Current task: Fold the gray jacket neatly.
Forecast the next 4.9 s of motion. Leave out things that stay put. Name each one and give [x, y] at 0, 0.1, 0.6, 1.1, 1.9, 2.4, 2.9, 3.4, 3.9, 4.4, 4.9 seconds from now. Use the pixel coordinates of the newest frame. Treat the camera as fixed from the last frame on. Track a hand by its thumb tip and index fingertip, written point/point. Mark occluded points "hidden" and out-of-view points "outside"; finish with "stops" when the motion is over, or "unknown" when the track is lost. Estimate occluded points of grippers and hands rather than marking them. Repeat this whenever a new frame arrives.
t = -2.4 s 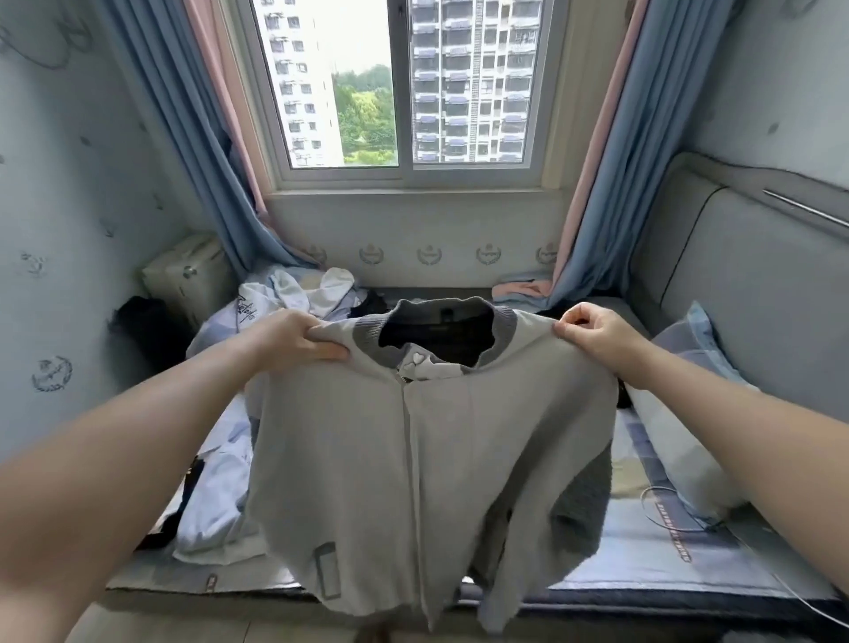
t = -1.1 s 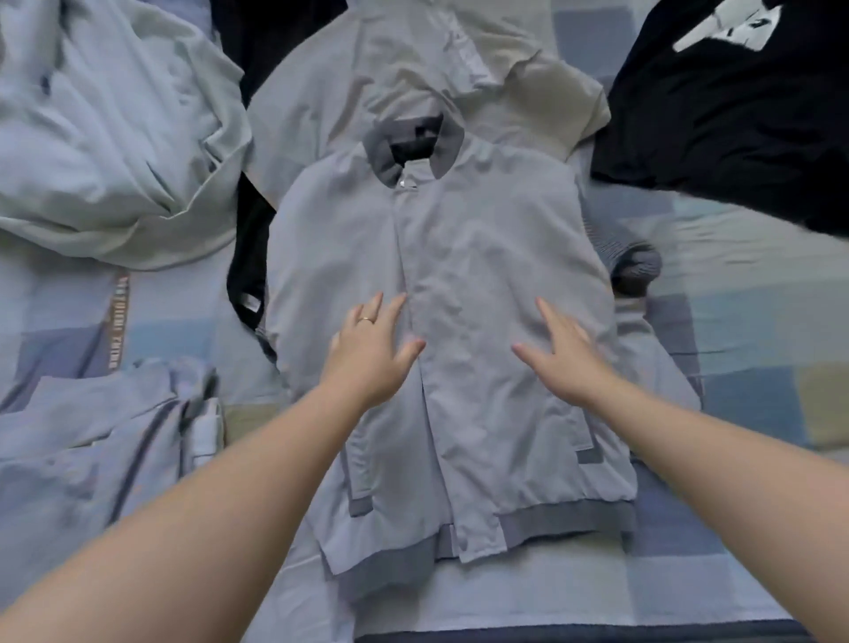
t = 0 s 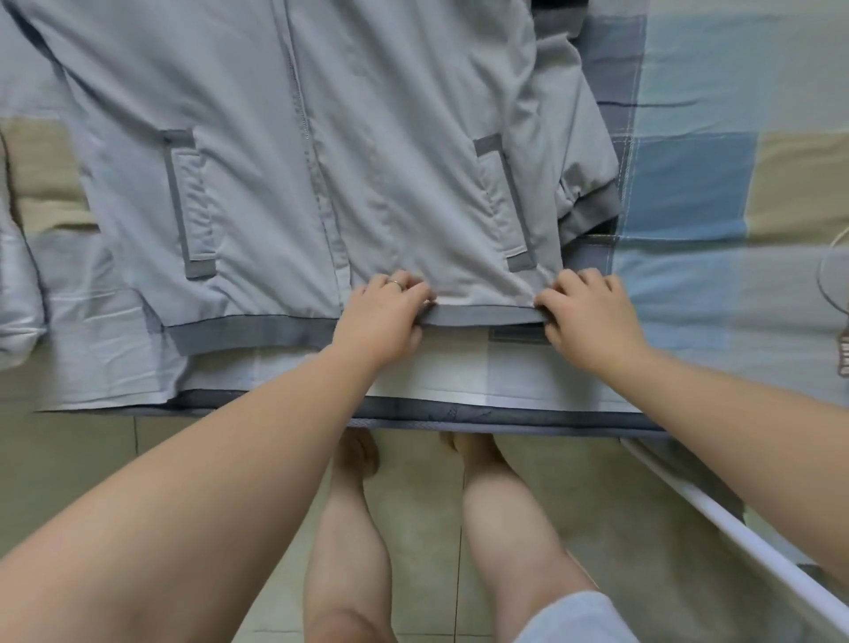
gray jacket: [332, 133] [329, 129] [322, 144] [260, 83] outside outside outside outside outside [281, 92] [281, 92]
left hand: [415, 323]/[429, 294] [414, 340]/[418, 298] [191, 347]/[198, 313] [135, 273]/[110, 255] outside outside outside outside outside [79, 35]/outside [498, 148]/[510, 80]
right hand: [552, 325]/[551, 306] [531, 343]/[534, 308] [320, 366]/[283, 313] [221, 305]/[226, 272] outside outside outside outside outside [203, 36]/outside [620, 118]/[665, 76]

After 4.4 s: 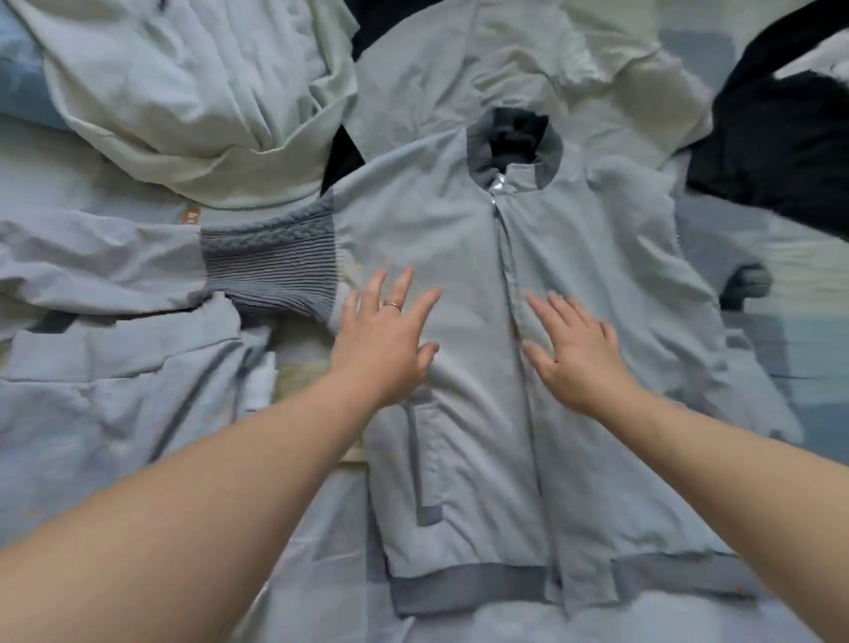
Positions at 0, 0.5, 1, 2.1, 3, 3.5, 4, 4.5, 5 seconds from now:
gray jacket: [517, 358] [517, 358] [518, 345] [676, 310] [618, 255] [617, 261] [620, 255] [654, 244] [649, 268]
left hand: [437, 339]/[435, 283] [727, 422]/[726, 370] [726, 437]/[712, 387] [819, 332]/[803, 263] [804, 255]/[784, 227] [778, 250]/[764, 221] [779, 251]/[765, 222] [796, 254]/[773, 223] [809, 307]/[809, 280]
right hand: [523, 341]/[531, 292] [818, 404]/[835, 372] [764, 447]/[784, 425] outside outside [848, 241]/[848, 213] [848, 259]/[844, 229] outside outside

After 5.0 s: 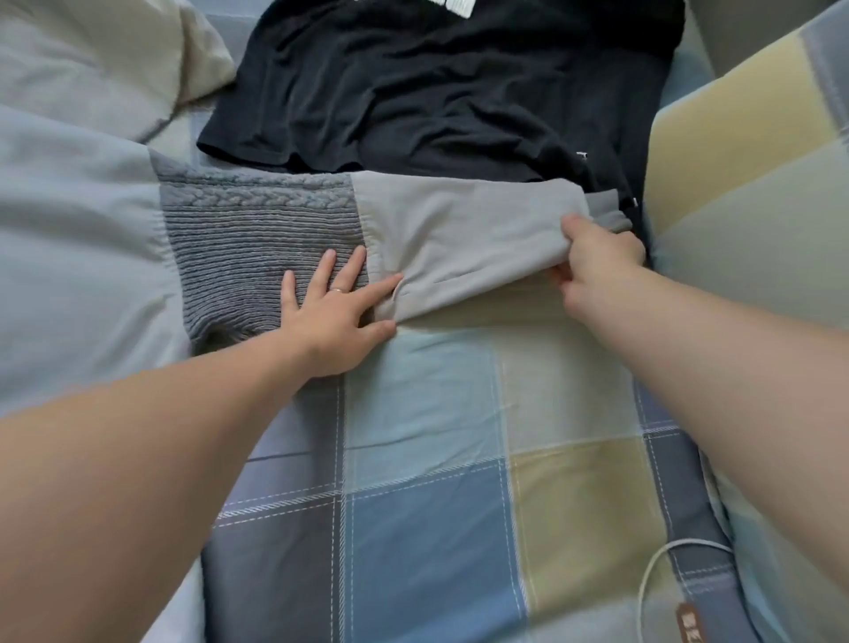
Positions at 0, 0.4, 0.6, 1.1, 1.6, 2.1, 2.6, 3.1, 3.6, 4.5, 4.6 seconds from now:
gray jacket: [93, 292] outside outside outside hidden hidden outside outside outside outside outside
left hand: [397, 318]/[403, 275] [186, 47]/[316, 160] outside/[80, 177] outside unknown
right hand: [558, 218]/[581, 219] [328, 226]/[293, 169] [4, 252]/outside outside unknown

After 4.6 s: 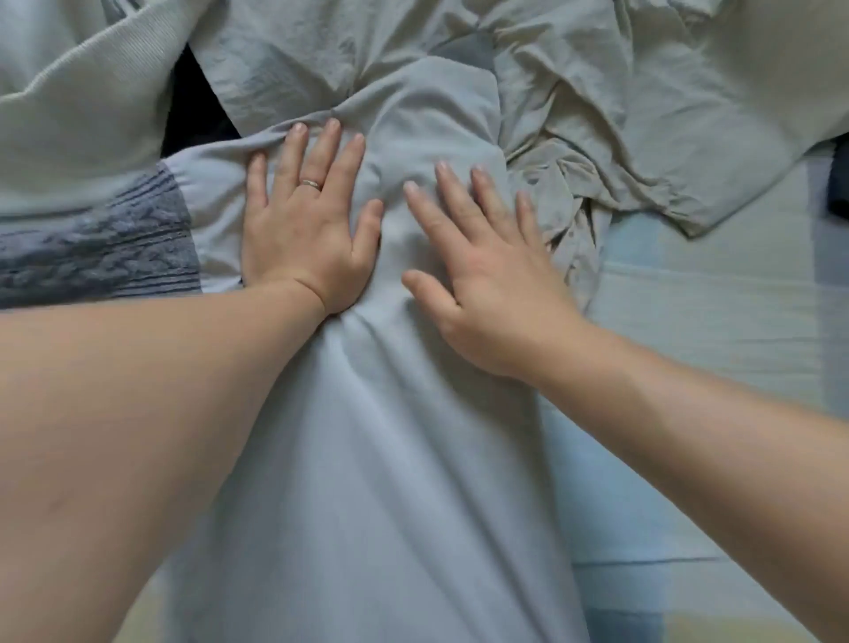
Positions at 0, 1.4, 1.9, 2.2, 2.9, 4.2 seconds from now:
gray jacket: [391, 424] outside outside outside outside outside
left hand: [371, 200]/[349, 136] outside outside outside outside outside
right hand: [408, 270]/[411, 182] outside outside outside outside outside

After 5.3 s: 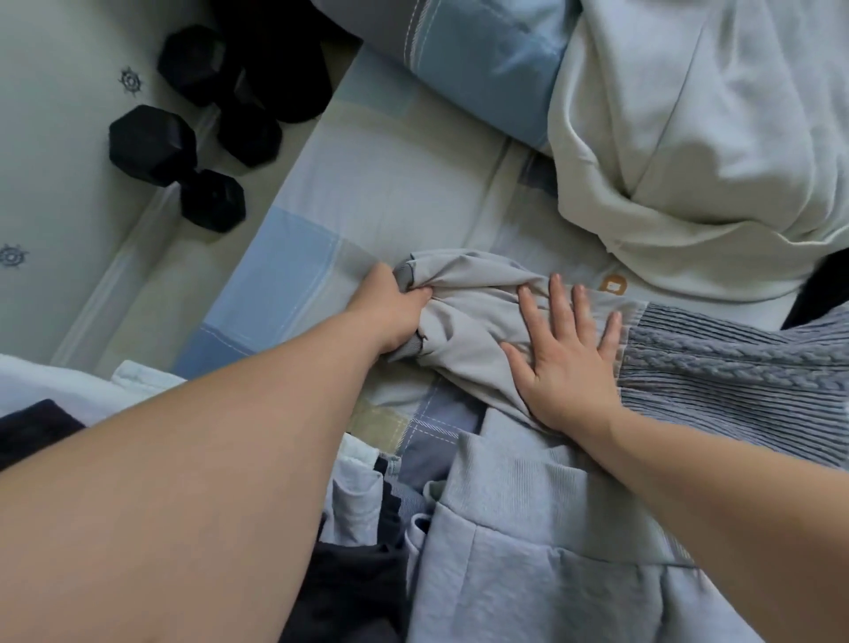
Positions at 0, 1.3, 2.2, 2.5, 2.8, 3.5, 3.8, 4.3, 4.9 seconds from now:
gray jacket: [769, 398] outside outside outside outside outside outside outside outside
left hand: [428, 286]/[406, 284] outside outside outside outside outside outside outside outside
right hand: [505, 342]/[522, 290] outside outside outside outside outside outside outside outside

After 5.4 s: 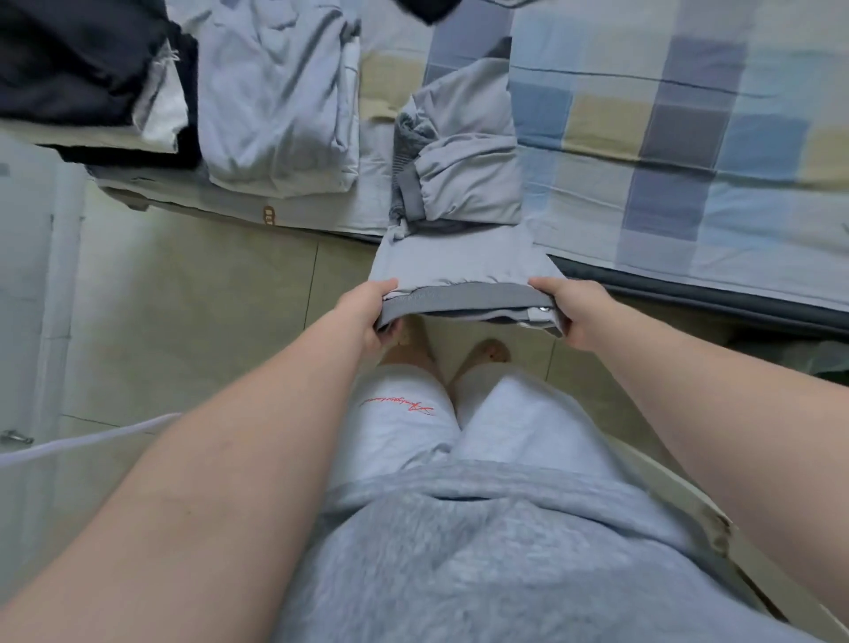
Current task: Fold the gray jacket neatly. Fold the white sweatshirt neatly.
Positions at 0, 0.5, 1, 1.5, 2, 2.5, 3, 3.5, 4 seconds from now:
gray jacket: [462, 212] [452, 94] [459, 128] [461, 138] [463, 86] outside [228, 49] [259, 79] outside
left hand: [399, 286]/[396, 294] [393, 92]/[400, 86] [418, 80]/[409, 79] [429, 125]/[404, 142] [413, 39]/[394, 64] outside [224, 40]/[212, 14] [253, 81]/[239, 52] outside
right hand: [521, 286]/[526, 293] [531, 83]/[532, 84] [518, 88]/[528, 92] [488, 138]/[499, 141] [501, 51]/[512, 62] outside [270, 29]/outside [270, 80]/[279, 48] outside

